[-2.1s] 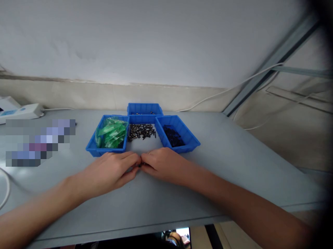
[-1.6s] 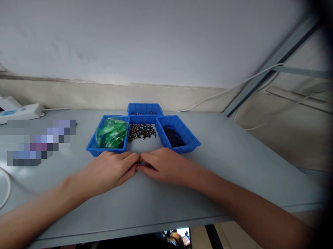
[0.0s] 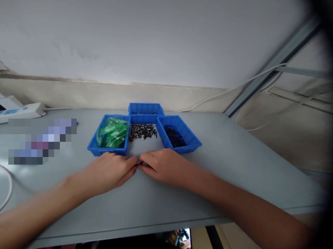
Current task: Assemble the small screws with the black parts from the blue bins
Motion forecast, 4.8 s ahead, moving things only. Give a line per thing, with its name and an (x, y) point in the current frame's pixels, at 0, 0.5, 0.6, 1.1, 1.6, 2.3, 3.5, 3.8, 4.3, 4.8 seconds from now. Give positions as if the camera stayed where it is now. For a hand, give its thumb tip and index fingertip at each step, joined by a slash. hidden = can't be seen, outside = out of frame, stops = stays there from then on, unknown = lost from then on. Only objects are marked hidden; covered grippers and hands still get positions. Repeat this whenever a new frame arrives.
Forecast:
left hand: (135, 167)/(133, 169) (136, 167)/(135, 168) (135, 167)/(135, 168) (140, 169)/(138, 170) (136, 170)/(130, 173) (135, 168)/(133, 170) (134, 171)/(133, 172) (136, 168)/(134, 170) (136, 168)/(133, 170) (139, 173)/(140, 171)

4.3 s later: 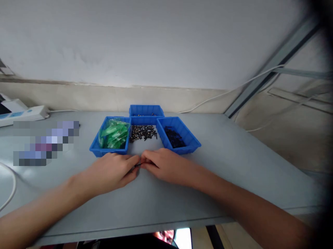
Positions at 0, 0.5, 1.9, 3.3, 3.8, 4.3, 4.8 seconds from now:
left hand: (136, 168)/(133, 170) (139, 174)/(140, 172) (139, 166)/(135, 167) (136, 170)/(134, 170) (136, 166)/(130, 170) stops

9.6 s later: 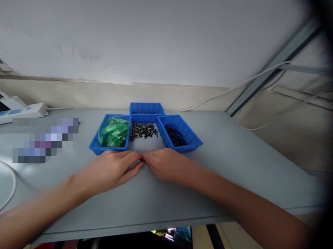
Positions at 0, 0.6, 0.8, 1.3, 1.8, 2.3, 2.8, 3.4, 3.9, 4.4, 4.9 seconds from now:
left hand: (139, 165)/(136, 166) (139, 168)/(133, 172) (137, 167)/(132, 170) (140, 167)/(138, 164) (136, 164)/(131, 167) (136, 167)/(130, 171) (139, 167)/(137, 165) (135, 165)/(130, 168) stops

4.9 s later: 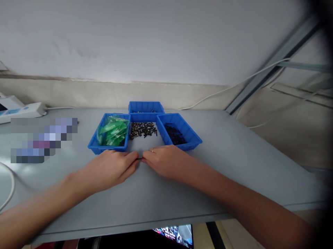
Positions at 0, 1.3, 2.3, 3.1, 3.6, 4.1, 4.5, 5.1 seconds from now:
small black screw: (140, 158) (138, 141) hidden hidden hidden hidden hidden hidden
small bunch of black screws: hidden hidden hidden hidden hidden (146, 133) (145, 138) (146, 141)
left hand: (138, 163)/(131, 167) (133, 162)/(127, 165) (133, 164)/(128, 166) (120, 200)/(124, 188) (137, 178)/(128, 182) (137, 177)/(128, 181) (138, 177)/(129, 180) (137, 172)/(131, 177)
right hand: (149, 160)/(151, 163) (150, 156)/(136, 146) (152, 171)/(142, 166) (136, 160)/(135, 142) (135, 157)/(137, 141) (140, 158)/(139, 144) (140, 158)/(139, 145) (150, 153)/(144, 155)

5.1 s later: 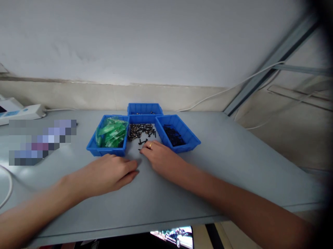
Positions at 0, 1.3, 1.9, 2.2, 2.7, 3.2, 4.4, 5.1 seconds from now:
small black screw: (140, 150) (137, 159) (138, 157) (138, 158) stops
left hand: (135, 173)/(129, 178) (132, 164)/(128, 166) stops
right hand: (149, 154)/(143, 157) (142, 162)/(141, 162) (141, 162)/(144, 159) (142, 160)/(145, 160) (141, 162)/(145, 162) stops

